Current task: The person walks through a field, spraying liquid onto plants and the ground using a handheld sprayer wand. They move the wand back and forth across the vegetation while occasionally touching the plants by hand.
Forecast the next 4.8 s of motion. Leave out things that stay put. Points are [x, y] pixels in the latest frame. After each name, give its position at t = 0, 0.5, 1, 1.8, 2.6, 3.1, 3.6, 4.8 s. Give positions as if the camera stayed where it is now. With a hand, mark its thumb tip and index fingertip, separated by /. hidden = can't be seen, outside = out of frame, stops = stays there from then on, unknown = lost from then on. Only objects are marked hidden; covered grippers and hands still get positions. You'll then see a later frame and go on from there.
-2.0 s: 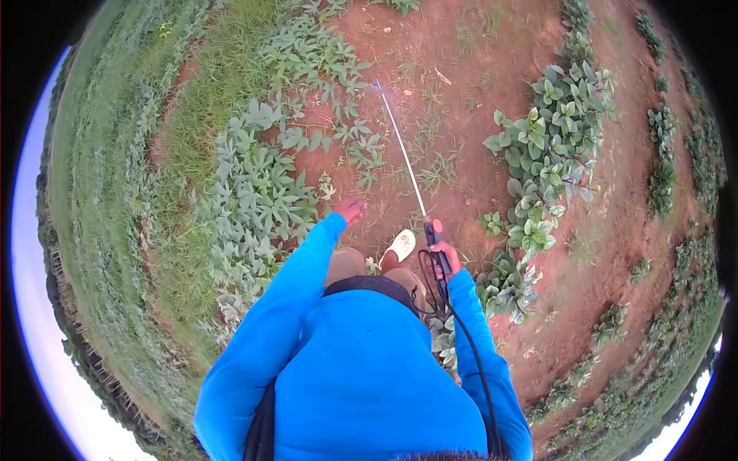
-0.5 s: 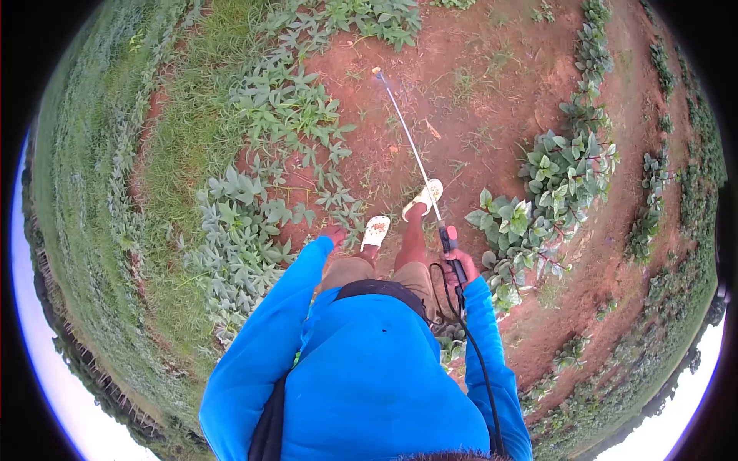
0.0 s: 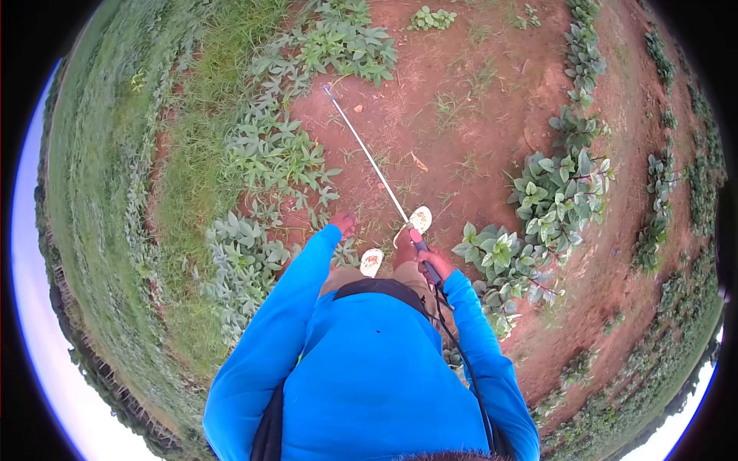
metal sprayer wand with black handle: [386, 187] [516, 197] [469, 105] [542, 68] outside [536, 2] outside outside
left hand: [354, 218]/[356, 222] [382, 187]/[381, 192] [398, 148]/[394, 155] [402, 86]/[399, 92] [422, 17]/[420, 22] [439, 5]/[436, 11] outside outside
right hand: [419, 258]/[420, 258] [500, 256]/[497, 264] [484, 163]/[483, 172] [538, 102]/[534, 108] [499, 10]/[495, 20] [551, 27]/[550, 32] outside/[548, 2] outside

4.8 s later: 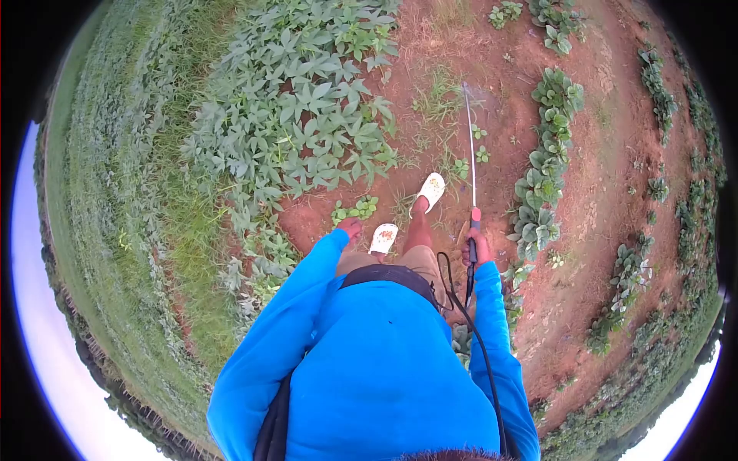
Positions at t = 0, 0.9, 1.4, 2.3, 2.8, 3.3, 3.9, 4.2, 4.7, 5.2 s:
metal sprayer wand with black handle: [474, 179] [527, 128] [506, 47] outside outside outside outside outside outside outside
left hand: [362, 226]/[362, 229] [390, 145]/[390, 151] [404, 104]/[403, 110] [404, 37]/[404, 42] [412, 1]/[413, 6] outside outside outside outside outside
right hand: [472, 229]/[469, 238] [530, 195]/[528, 202] [534, 91]/[532, 101] [532, 15]/[532, 22] outside outside outside outside outside outside

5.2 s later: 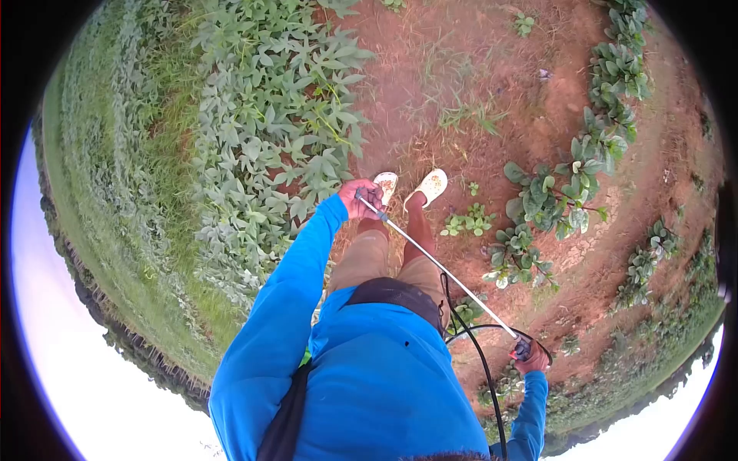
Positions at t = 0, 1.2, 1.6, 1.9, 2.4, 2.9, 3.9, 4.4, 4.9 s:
metal sprayer wand with black handle: [438, 264] [450, 263] [452, 262] [458, 262] [433, 198] [538, 160] outside hidden hidden
left hand: [371, 185]/[380, 195] [374, 192]/[380, 197] [376, 192]/[381, 197] [382, 192]/[385, 197] [326, 157]/[360, 172] [392, 191]/[391, 200] [369, 111]/[371, 122] unknown
right hand: [516, 357]/[530, 347] [532, 347]/[543, 333] [532, 345]/[544, 334] [537, 345]/[548, 335] [510, 304]/[522, 293] [523, 307]/[524, 296] [568, 54]/[555, 72] unknown

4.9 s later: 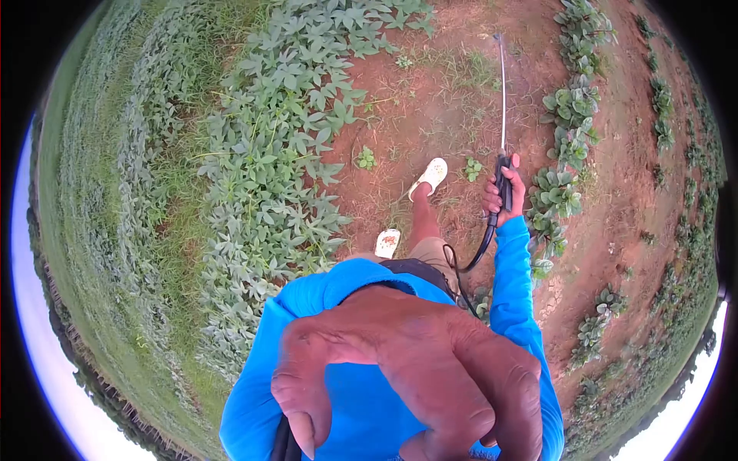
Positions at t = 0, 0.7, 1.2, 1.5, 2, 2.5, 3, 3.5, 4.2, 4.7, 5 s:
metal sprayer wand with black handle: [504, 127] [557, 61] [539, 12] outside outside outside hidden outside hidden hidden hidden
right hand: [508, 169]/[498, 180] [553, 91]/[547, 101] [556, 46]/[550, 51] [544, 0]/[538, 3] outside outside outside outside unknown

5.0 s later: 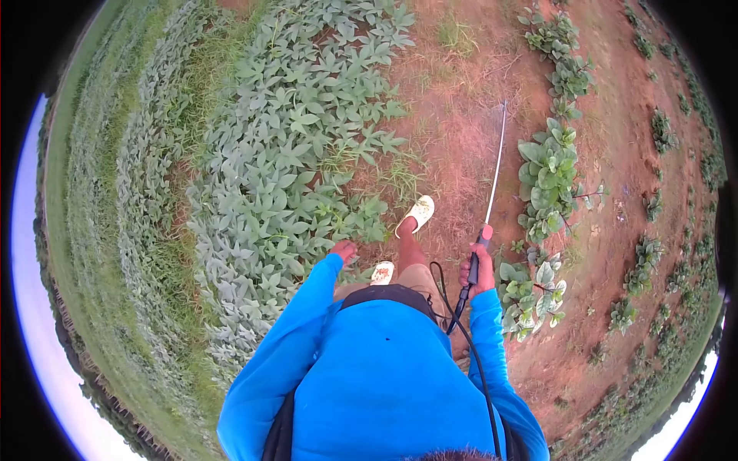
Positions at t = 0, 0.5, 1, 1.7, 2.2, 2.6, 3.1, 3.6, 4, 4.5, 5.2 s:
metal sprayer wand with black handle: [492, 194] [440, 88] [489, 71] [535, 131] [532, 13] [491, 13] outside outside outside outside outside
left hand: [355, 248]/[356, 251] [384, 159]/[384, 165] [378, 145]/[377, 150] [403, 88]/[403, 93] [378, 92]/[377, 96] [382, 86]/[383, 90] [412, 38]/[411, 43] outside/[435, 2] outside outside outside
right hand: [476, 244]/[472, 256] [474, 147]/[474, 161] [503, 131]/[503, 143] [545, 173]/[538, 181] [533, 47]/[527, 52] [507, 46]/[504, 54] outside outside/[514, 3] outside outside outside

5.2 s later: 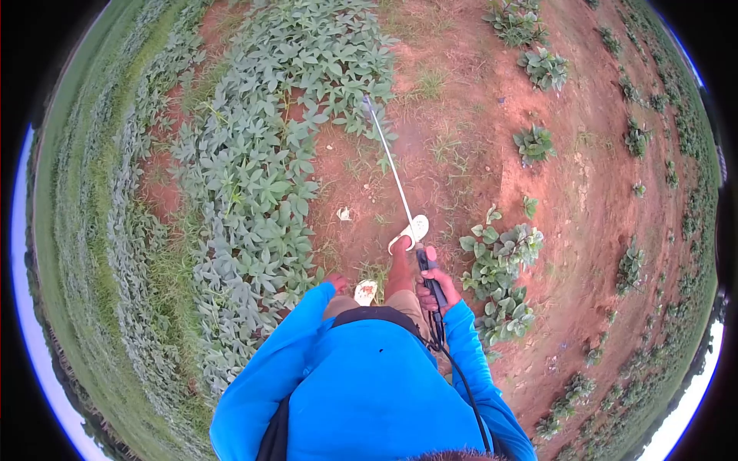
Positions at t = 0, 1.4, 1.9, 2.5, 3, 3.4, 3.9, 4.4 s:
metal sprayer wand with black handle: [407, 210] [479, 67] [445, 8] [502, 18] outside outside [537, 5] outside
left hand: [347, 280]/[346, 284] [390, 114]/[388, 117] [382, 85]/[381, 90] [386, 77]/[386, 81] [412, 19]/[411, 24] [421, 10]/[421, 13] [423, 9]/[421, 13] [428, 2]/[428, 5]
right hand: [427, 273]/[425, 282] [507, 102]/[503, 110] [485, 38]/[479, 44] [506, 35]/[504, 40] outside [531, 5]/[529, 8] [548, 15]/[546, 18] outside

